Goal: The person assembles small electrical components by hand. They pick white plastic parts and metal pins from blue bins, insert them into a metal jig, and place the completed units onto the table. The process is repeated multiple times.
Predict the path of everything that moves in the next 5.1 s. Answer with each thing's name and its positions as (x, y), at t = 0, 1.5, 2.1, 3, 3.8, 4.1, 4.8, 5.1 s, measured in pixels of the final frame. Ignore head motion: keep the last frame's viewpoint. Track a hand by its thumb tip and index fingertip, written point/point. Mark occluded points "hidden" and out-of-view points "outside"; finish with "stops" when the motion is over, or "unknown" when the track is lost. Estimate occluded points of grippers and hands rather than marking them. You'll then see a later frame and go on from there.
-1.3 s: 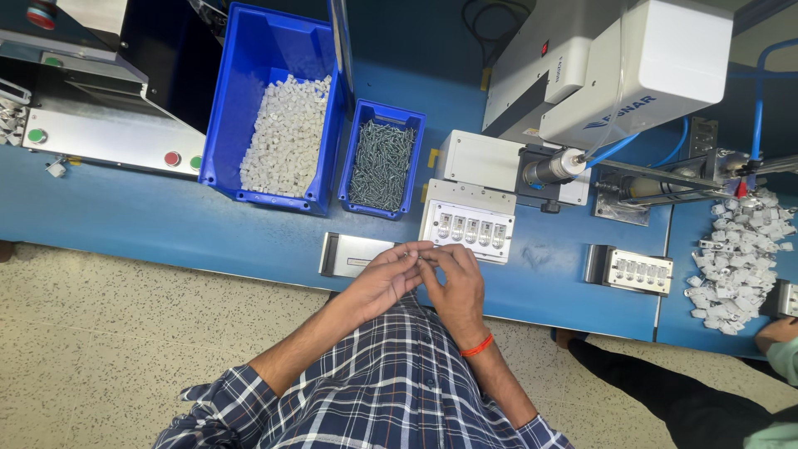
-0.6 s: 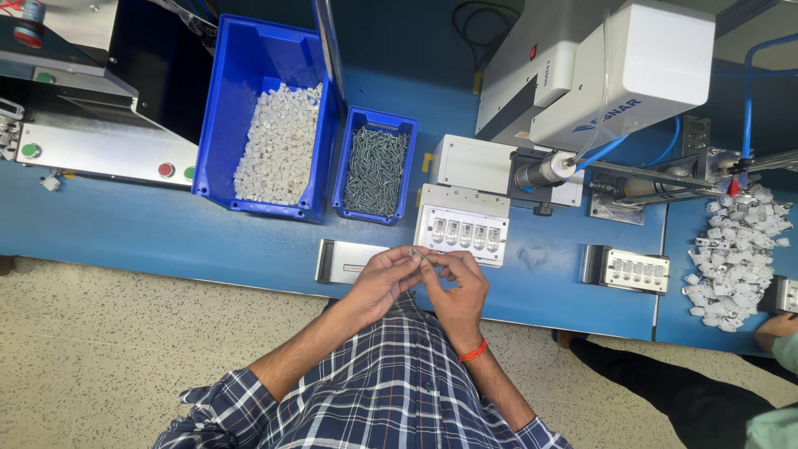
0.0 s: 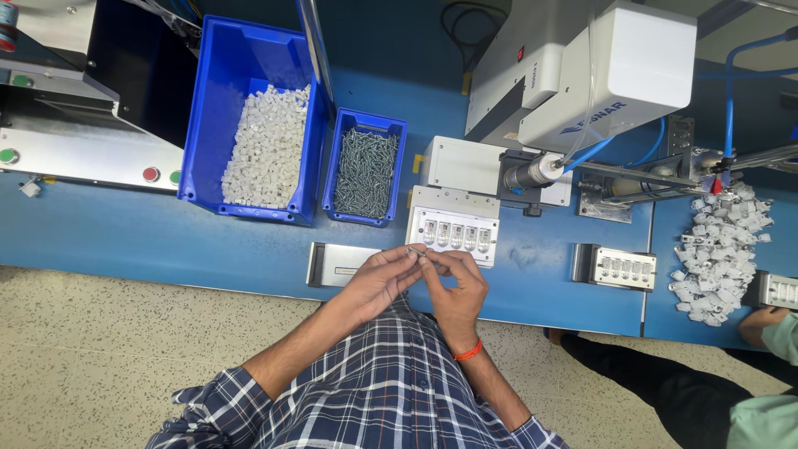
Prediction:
small bunch of metal pins: (418, 256) (419, 257) (478, 244) (422, 256) (426, 255) (471, 247) (468, 239) (464, 240)
left hand: (411, 255)/(425, 252) (412, 254)/(422, 252) (404, 253)/(413, 246) (414, 263)/(416, 256) (414, 259)/(419, 254) (410, 258)/(415, 255) (399, 259)/(404, 251) (401, 258)/(404, 250)
right hand: (423, 261)/(428, 252) (422, 268)/(424, 257) (465, 240)/(470, 232) (415, 263)/(418, 252) (430, 256)/(428, 253) (456, 239)/(460, 232) (450, 233)/(455, 227) (449, 235)/(453, 229)

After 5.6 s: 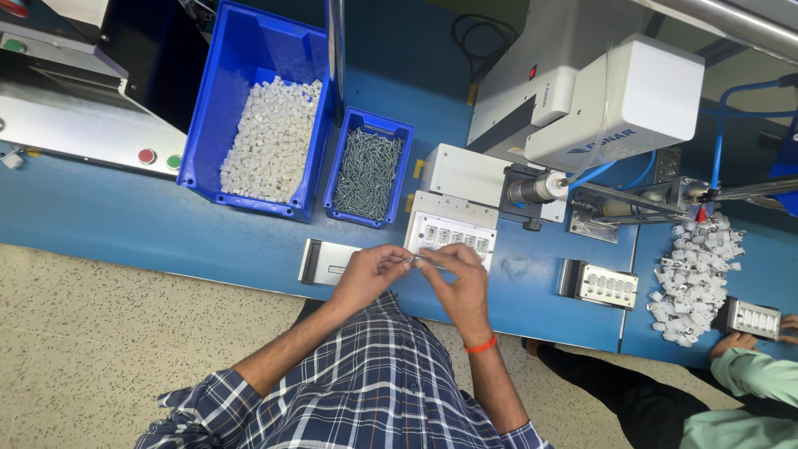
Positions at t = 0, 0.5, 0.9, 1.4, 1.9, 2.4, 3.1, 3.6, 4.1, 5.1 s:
five-slot metal jig plate: (451, 241) (451, 241) (451, 241) (450, 245) (339, 270) (327, 260) stops
small bunch of metal pins: (420, 258) (453, 248) (448, 240) hidden hidden hidden hidden hidden hidden hidden
handful of white plastic parts: hidden hidden hidden hidden hidden (259, 167) (272, 159) (266, 201) (317, 267) (309, 274)
left hand: (406, 266)/(410, 258) (379, 235)/(388, 230) (370, 236)/(377, 233) (366, 201)/(351, 183) (256, 246)/(258, 234) (286, 182)/(281, 149) (269, 148)/(280, 143) (266, 180)/(276, 180) (328, 250)/(341, 262) (316, 269)/(326, 261)
right hand: (422, 263)/(426, 248) (436, 242)/(439, 233) (435, 235)/(441, 225) (448, 267)/(451, 219) (344, 288)/(342, 245) (326, 281)/(326, 240) (340, 279)/(346, 263) (346, 272)/(347, 260) (326, 270)/(333, 249) (371, 265)/(371, 259)

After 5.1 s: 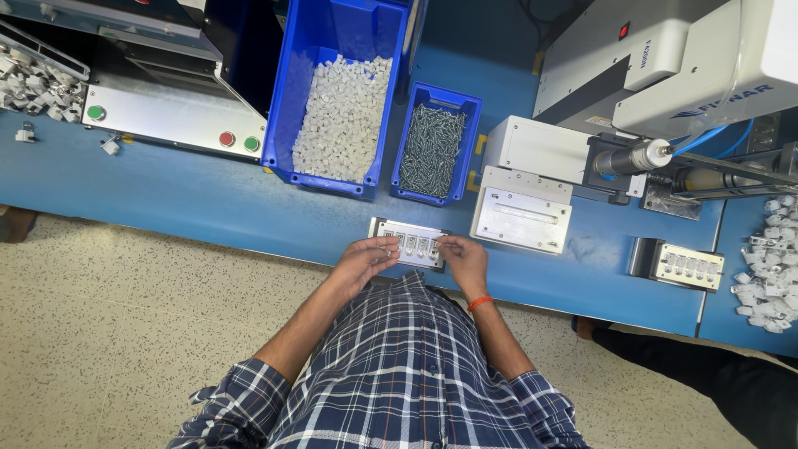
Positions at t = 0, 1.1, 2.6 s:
left hand: (387, 250)/(396, 242) (392, 240)/(401, 238) (375, 237)/(390, 236)

